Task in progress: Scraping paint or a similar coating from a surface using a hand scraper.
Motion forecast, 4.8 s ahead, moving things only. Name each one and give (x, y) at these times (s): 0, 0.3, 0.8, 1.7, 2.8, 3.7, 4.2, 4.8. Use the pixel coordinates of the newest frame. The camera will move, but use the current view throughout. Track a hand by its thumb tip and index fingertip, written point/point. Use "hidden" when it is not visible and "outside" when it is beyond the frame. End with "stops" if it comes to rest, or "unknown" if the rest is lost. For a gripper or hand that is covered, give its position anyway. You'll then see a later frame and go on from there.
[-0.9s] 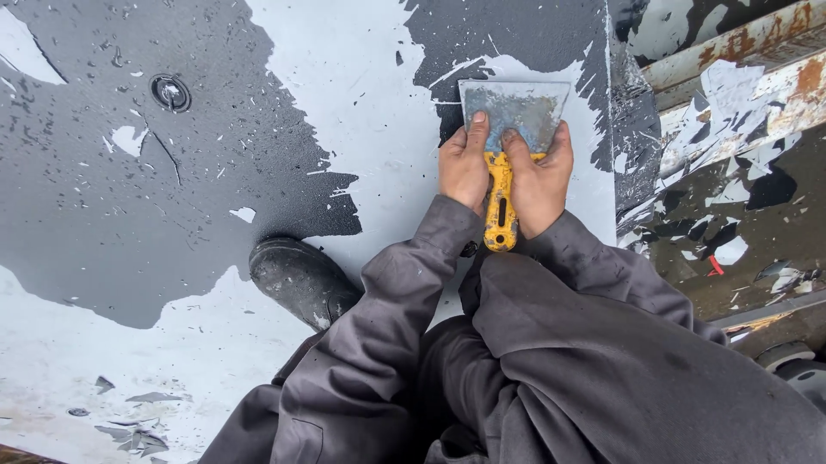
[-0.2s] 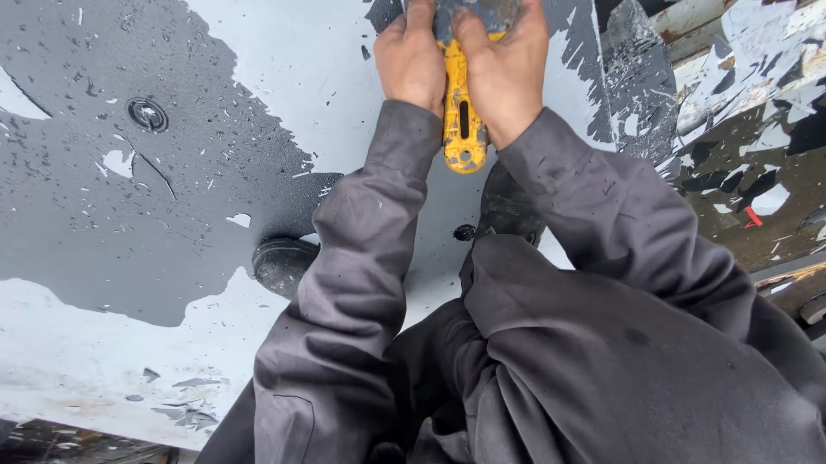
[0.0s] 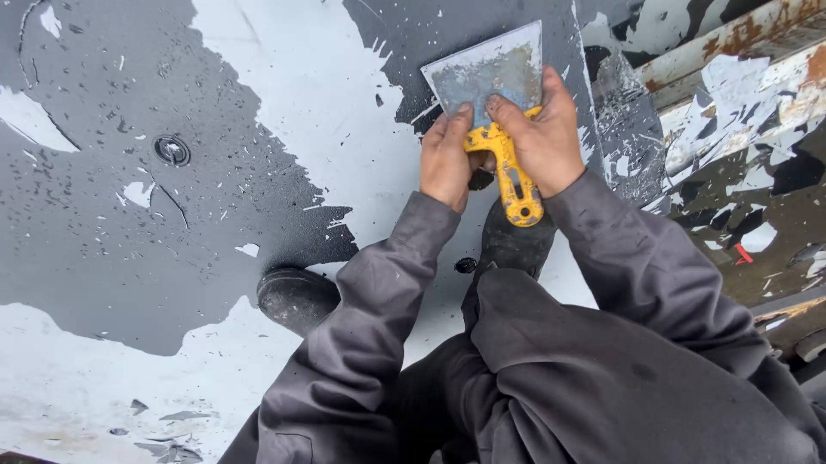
yellow-handled metal scraper: (496, 126) (574, 118) (518, 115) (449, 169) (375, 163) (472, 41) (445, 69) (326, 93)
left hand: (463, 107)/(480, 109) (523, 151)/(536, 160) (498, 165)/(490, 187) (410, 131)/(423, 127) (341, 113)/(349, 126) outside (232, 32)/(246, 32) (124, 61)/(100, 38)
right hand: (494, 102)/(508, 69) (560, 99)/(577, 65) (500, 106)/(516, 70) (447, 151)/(459, 136) (391, 142)/(389, 139) (442, 118)/(437, 102) (422, 157)/(414, 136) (363, 228)/(356, 188)

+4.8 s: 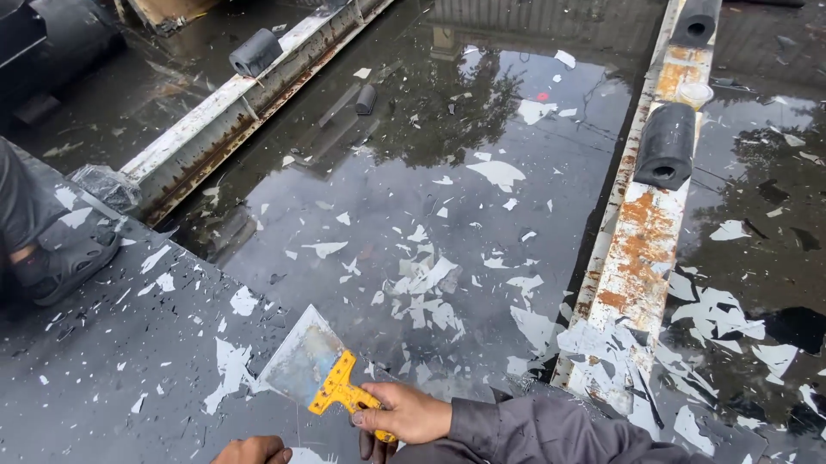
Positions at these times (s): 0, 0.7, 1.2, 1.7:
yellow-handled metal scraper: (330, 380) (447, 336) (513, 308) (431, 456)
left hand: (285, 448)/(277, 447) outside (455, 445)/(476, 445) (410, 424)/(416, 419)
right hand: (355, 419)/(356, 415) (469, 373)/(472, 381) (538, 333)/(535, 323) outside/(434, 457)

